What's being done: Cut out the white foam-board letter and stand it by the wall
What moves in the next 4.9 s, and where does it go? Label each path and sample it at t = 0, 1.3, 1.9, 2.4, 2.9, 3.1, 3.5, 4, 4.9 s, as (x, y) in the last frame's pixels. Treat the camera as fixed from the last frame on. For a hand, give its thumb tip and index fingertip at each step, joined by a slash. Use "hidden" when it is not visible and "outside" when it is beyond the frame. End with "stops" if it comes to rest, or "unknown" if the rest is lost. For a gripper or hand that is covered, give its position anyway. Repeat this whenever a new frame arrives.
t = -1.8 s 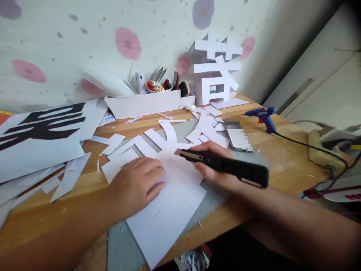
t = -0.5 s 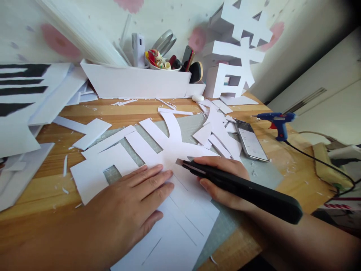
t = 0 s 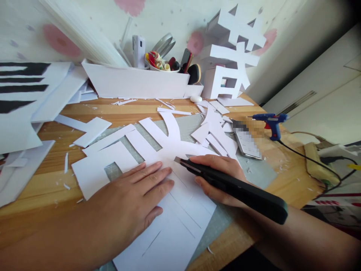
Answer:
black utility knife: (231, 187) (242, 198) (297, 234) (279, 198) (229, 190) (225, 190) (225, 192) (226, 194) (293, 241)
left hand: (158, 198)/(174, 184) (161, 199)/(175, 183) (164, 200)/(174, 183) (163, 202)/(176, 185) (162, 201)/(175, 186) (167, 204)/(175, 188) (166, 205)/(174, 188) (160, 212)/(175, 186) (159, 220)/(172, 186)
right hand: (197, 178)/(189, 163) (205, 187)/(190, 173) (232, 215)/(217, 206) (224, 188)/(219, 166) (195, 183)/(188, 167) (191, 187)/(185, 167) (190, 187)/(183, 169) (191, 189)/(181, 173) (229, 228)/(212, 212)

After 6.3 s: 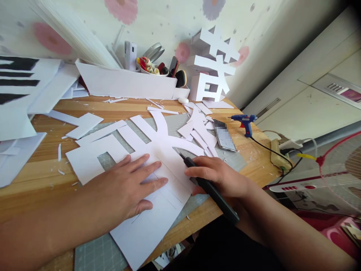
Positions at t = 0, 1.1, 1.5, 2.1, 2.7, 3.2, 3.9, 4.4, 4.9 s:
black utility knife: (206, 185) (206, 196) (201, 193) (204, 193) (205, 186) (204, 180) (223, 143) (200, 163) (199, 172)
flat white foam-board letter: (144, 172) (144, 170) (144, 168) (144, 166) (144, 166) (144, 165) (142, 161) stops
narrow white foam-board offcut strip: (178, 171) (176, 172) (176, 170) (176, 170) (177, 167) (176, 164) (208, 129) hidden hidden
left hand: (154, 202)/(165, 182) (146, 199)/(164, 180) (147, 200)/(159, 172) (148, 201)/(158, 172) (148, 200)/(158, 171) (148, 201)/(158, 172) (146, 198)/(157, 172) (152, 193)/(161, 167) (155, 190)/(161, 164)
right hand: (192, 191)/(186, 175) (199, 188)/(193, 187) (202, 188)/(196, 191) (207, 189)/(203, 192) (206, 185)/(203, 187) (203, 179)/(200, 184) (223, 135)/(225, 135) (193, 149)/(202, 140) (181, 161)/(192, 146)

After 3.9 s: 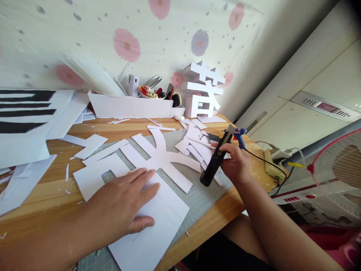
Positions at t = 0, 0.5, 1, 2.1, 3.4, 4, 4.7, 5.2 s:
black utility knife: (217, 157) (197, 176) (196, 185) (200, 180) (200, 182) (208, 180) (185, 194) (185, 200)
left hand: (147, 215)/(157, 187) (153, 209)/(161, 182) (156, 206)/(161, 179) (156, 203)/(160, 181) (153, 197)/(158, 183) (151, 211)/(153, 197) (150, 238)/(152, 201) outside/(153, 204)
right hand: (217, 149)/(218, 149) (190, 163)/(197, 154) (179, 175)/(189, 161) (188, 182)/(185, 174) (184, 184)/(183, 176) (188, 185)/(185, 174) (171, 196)/(163, 184) (171, 203)/(161, 191)

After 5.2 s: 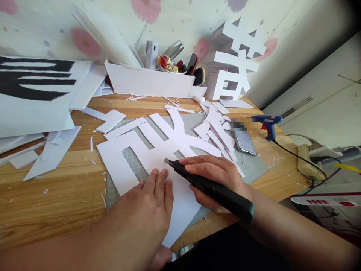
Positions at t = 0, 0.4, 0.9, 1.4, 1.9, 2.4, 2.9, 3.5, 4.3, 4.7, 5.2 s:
black utility knife: (210, 187) (222, 197) (279, 231) (288, 226) (278, 204) (258, 163) (231, 156) (222, 157) (224, 157) (229, 153) (258, 162)
flat white foam-board letter: (160, 163) (161, 163) (160, 163) (160, 162) (162, 154) (165, 153) stops
left hand: (164, 253)/(168, 183) (162, 249)/(168, 182) (161, 240)/(167, 181) (163, 241)/(166, 183) (162, 230)/(171, 180) (153, 223)/(167, 180) (159, 233)/(178, 188) (163, 232)/(180, 187) (160, 226)/(181, 187) (160, 220)/(179, 189) (162, 213)/(169, 187)
right hand: (191, 187)/(183, 175) (201, 196)/(192, 185) (236, 216)/(225, 215) (246, 225)/(239, 223) (250, 221)/(234, 202) (251, 176)/(240, 153) (226, 155)/(221, 153) (213, 158)/(215, 159) (209, 162)/(213, 162) (216, 157)/(220, 159) (234, 157)/(233, 152)

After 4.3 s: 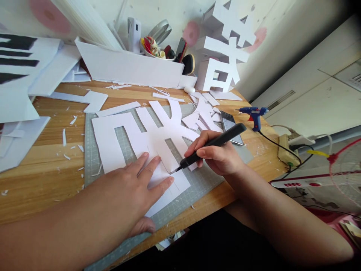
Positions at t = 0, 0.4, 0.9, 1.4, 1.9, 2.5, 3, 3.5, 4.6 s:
black utility knife: (210, 147) (216, 143) (241, 149) (222, 147) (197, 158) (191, 164) (203, 186) (243, 217) (277, 189)
left hand: (148, 219)/(169, 180) (147, 213)/(167, 182) (148, 207)/(156, 180) (153, 214)/(158, 186) (157, 213)/(156, 182) (154, 220)/(157, 180) (150, 224)/(156, 179) (147, 223)/(154, 181) (148, 220)/(153, 179)
right hand: (195, 152)/(199, 152) (202, 147)/(207, 149) (219, 145)/(219, 141) (200, 146)/(199, 140) (169, 160)/(180, 149) (166, 165)/(170, 155) (175, 185)/(176, 173) (201, 208)/(201, 202) (232, 193)/(234, 149)

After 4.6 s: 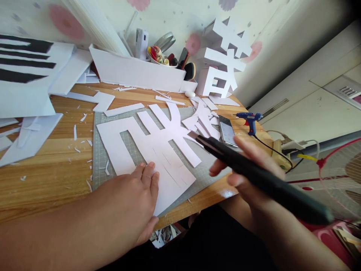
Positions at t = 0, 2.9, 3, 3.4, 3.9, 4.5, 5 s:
black utility knife: (257, 176) (208, 184) (210, 185) (237, 139) (219, 127) (236, 124) (229, 155)
flat white foam-board letter: (155, 145) hidden hidden (158, 144) (160, 144) (147, 118) (123, 103)
wide white foam-board offcut: (175, 192) (164, 177) (162, 179) (214, 123) hidden hidden hidden
right hand: (223, 182)/(224, 145) (205, 191)/(204, 200) (207, 189)/(206, 200) (223, 135)/(233, 140) (219, 124)/(217, 124) (229, 143)/(251, 100) (224, 157)/(223, 137)

